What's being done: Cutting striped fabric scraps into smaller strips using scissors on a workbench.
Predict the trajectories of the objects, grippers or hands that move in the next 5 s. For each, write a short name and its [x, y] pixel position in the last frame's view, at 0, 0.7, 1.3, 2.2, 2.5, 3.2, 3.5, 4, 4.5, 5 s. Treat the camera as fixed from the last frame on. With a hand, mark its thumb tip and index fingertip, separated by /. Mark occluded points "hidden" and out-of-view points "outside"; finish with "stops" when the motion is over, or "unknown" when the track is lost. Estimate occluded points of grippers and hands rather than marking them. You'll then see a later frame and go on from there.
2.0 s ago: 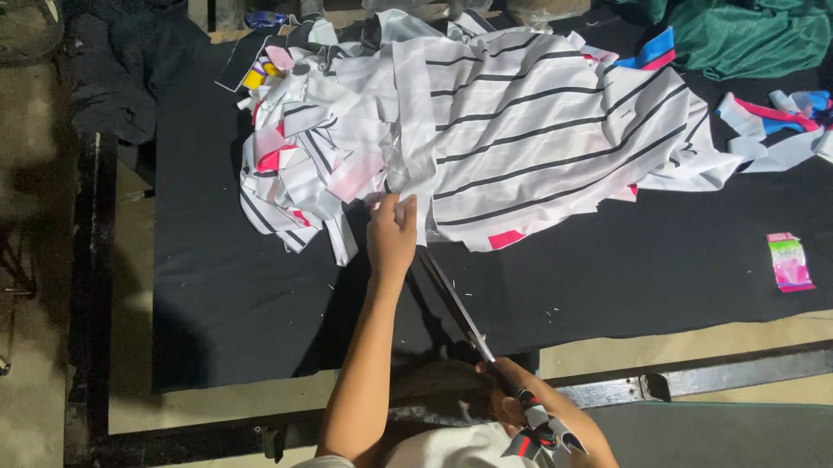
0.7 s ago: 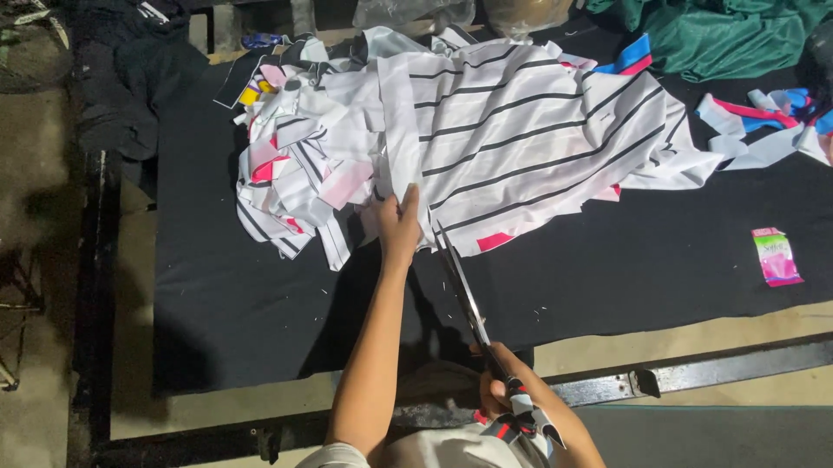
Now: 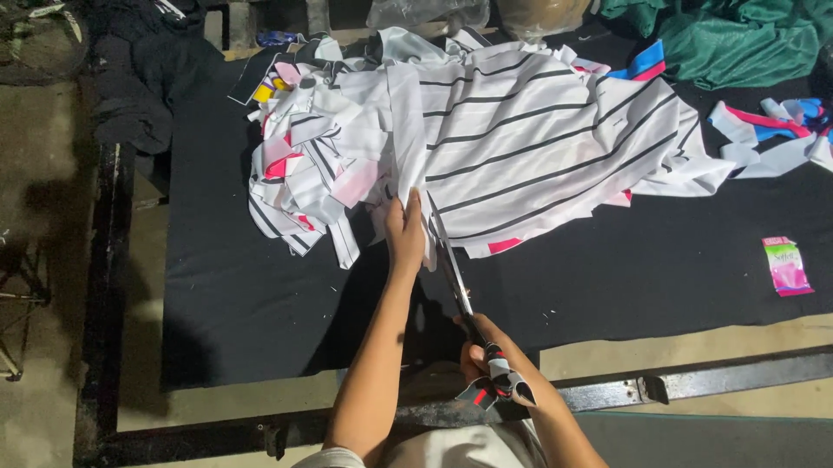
large tailor's scissors with cloth-wrapped handles: [466, 307] [462, 289] [459, 297] [454, 267] [455, 263] [455, 262] stops
left hand: [413, 193]/[418, 212] [413, 192]/[406, 216] [405, 190]/[401, 215] [413, 198]/[400, 201] [413, 202]/[406, 198] [415, 199]/[414, 196] [415, 199]/[414, 196] [416, 199]/[418, 197] stops
right hand: [471, 346]/[449, 324] [464, 322]/[447, 308] [466, 338]/[442, 319] [445, 313]/[437, 282] [450, 313]/[438, 277] [451, 309]/[439, 281] [448, 302]/[436, 284] [450, 308]/[438, 284] [446, 301]/[438, 283] [445, 298]/[440, 286]

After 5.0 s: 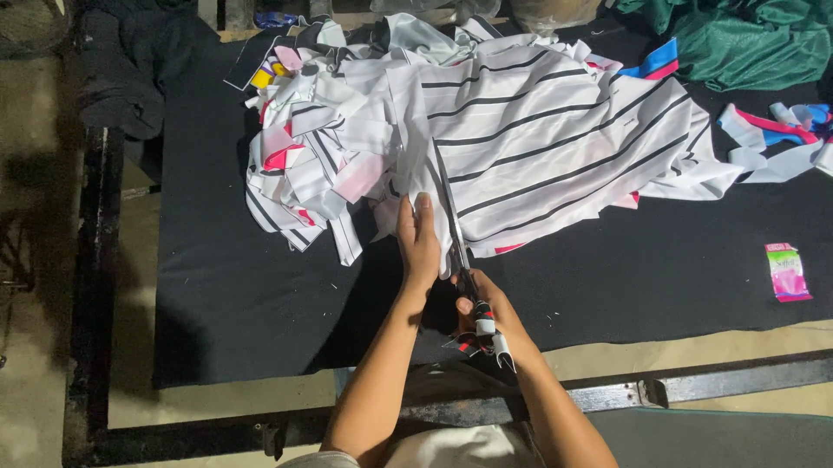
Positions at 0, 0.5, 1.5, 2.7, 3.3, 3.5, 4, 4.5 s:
large tailor's scissors with cloth-wrapped handles: [462, 259] [484, 327] [482, 320] [480, 313] [482, 322] [479, 321] [478, 313] [464, 280]
left hand: [424, 201]/[427, 199] [396, 194]/[398, 197] [403, 189]/[397, 186] [407, 199]/[393, 189] [421, 188]/[413, 195] [419, 189]/[412, 196] [420, 180]/[410, 184] [409, 180]/[418, 189]
right hand: [454, 302]/[447, 289] [491, 377]/[475, 342] [494, 359]/[467, 347] [492, 357]/[468, 338] [496, 368]/[467, 339] [488, 365]/[462, 337] [489, 363]/[465, 336] [462, 323]/[450, 305]

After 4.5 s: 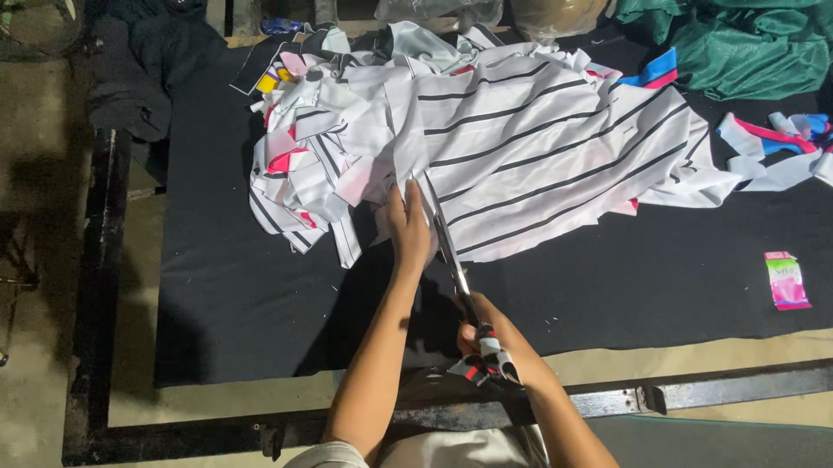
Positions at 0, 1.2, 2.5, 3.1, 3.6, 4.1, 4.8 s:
large tailor's scissors with cloth-wrapped handles: [462, 282] [444, 252] [452, 248] [452, 248] [452, 249] [457, 269] [511, 332]
left hand: [409, 184]/[418, 193] [407, 192]/[402, 177] [412, 187]/[407, 178] [411, 187]/[406, 177] [410, 184]/[407, 173] [407, 191]/[403, 186] [421, 183]/[394, 214]
right hand: [460, 325]/[448, 307] [428, 306]/[444, 263] [449, 298]/[439, 270] [444, 292]/[439, 269] [443, 291]/[440, 274] [454, 318]/[450, 300] [516, 375]/[497, 355]

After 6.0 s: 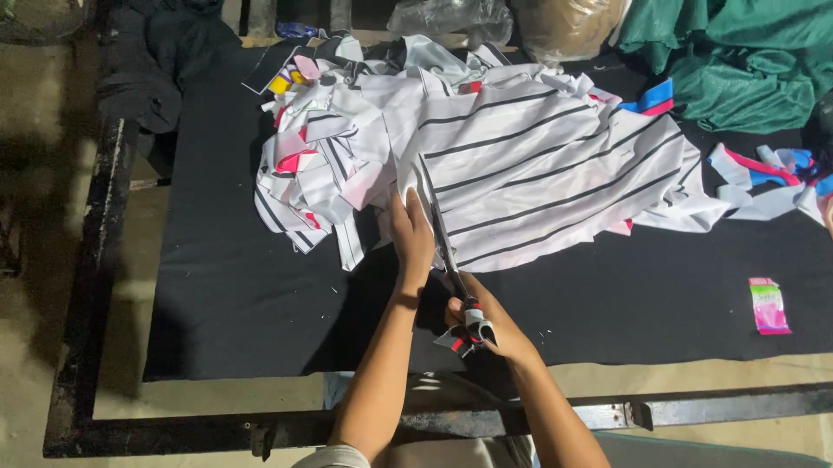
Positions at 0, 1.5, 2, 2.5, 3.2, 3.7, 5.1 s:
large tailor's scissors with cloth-wrapped handles: [449, 260] [444, 241] [442, 238] [444, 238] [442, 238] [443, 239] [451, 275]
right hand: [445, 302]/[436, 290] [437, 292]/[433, 263] [437, 286]/[433, 254] [441, 287]/[432, 261] [435, 279]/[426, 267] [431, 280]/[426, 266] [449, 321]/[440, 302]

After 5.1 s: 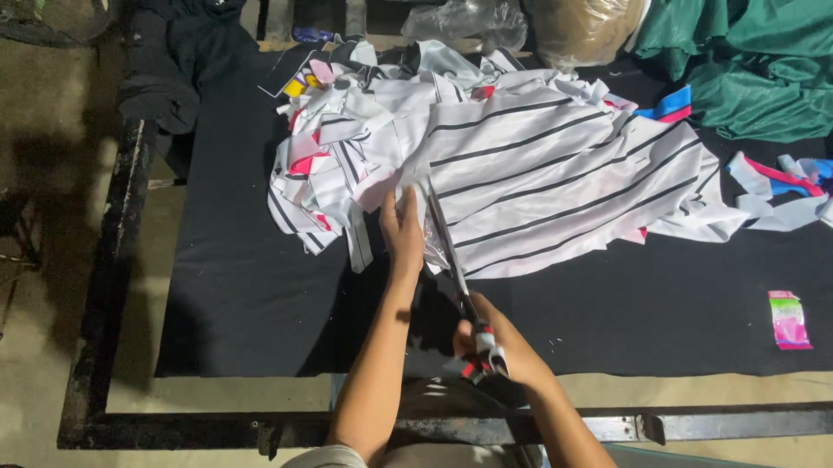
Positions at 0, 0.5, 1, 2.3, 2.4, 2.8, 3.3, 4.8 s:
large tailor's scissors with cloth-wrapped handles: [459, 279] [443, 236] [474, 283] [477, 300] [474, 289] [455, 248] [450, 240] [449, 232]
left hand: [407, 190]/[403, 187] [422, 191]/[414, 188] [424, 195]/[408, 226] [405, 157]/[409, 165] [404, 159]/[409, 155] [397, 172]/[393, 165] [395, 178]/[388, 174] [395, 176]/[387, 172]
right hand: [457, 326]/[448, 307] [430, 286]/[435, 262] [482, 324]/[478, 324] [492, 350]/[465, 319] [487, 338]/[462, 315] [458, 290]/[451, 274] [454, 290]/[445, 267] [453, 282]/[444, 262]

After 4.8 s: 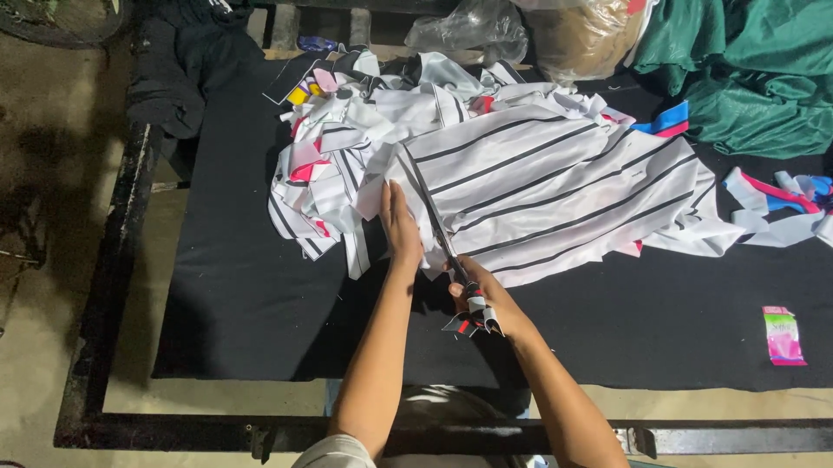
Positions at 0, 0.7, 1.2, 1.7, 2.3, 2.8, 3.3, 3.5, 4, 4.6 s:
large tailor's scissors with cloth-wrapped handles: [444, 242] [444, 241] [507, 333] [509, 342] [456, 283] [441, 247] [435, 231] [433, 225] stops
left hand: [393, 185]/[385, 181] [392, 188]/[386, 183] [394, 183]/[394, 194] [389, 171]/[387, 194] [385, 165]/[393, 169] [384, 162]/[385, 159] [388, 165]/[387, 160] [387, 164]/[383, 158] [387, 165]/[384, 159] [386, 168]/[395, 168]
right hand: [446, 291]/[439, 271] [447, 290]/[438, 275] [525, 382]/[496, 353] [523, 394]/[500, 361] [463, 336]/[451, 305] [436, 298]/[438, 264] [432, 284]/[436, 249] [433, 281]/[435, 248] [433, 276]/[431, 251] [435, 270]/[431, 251]

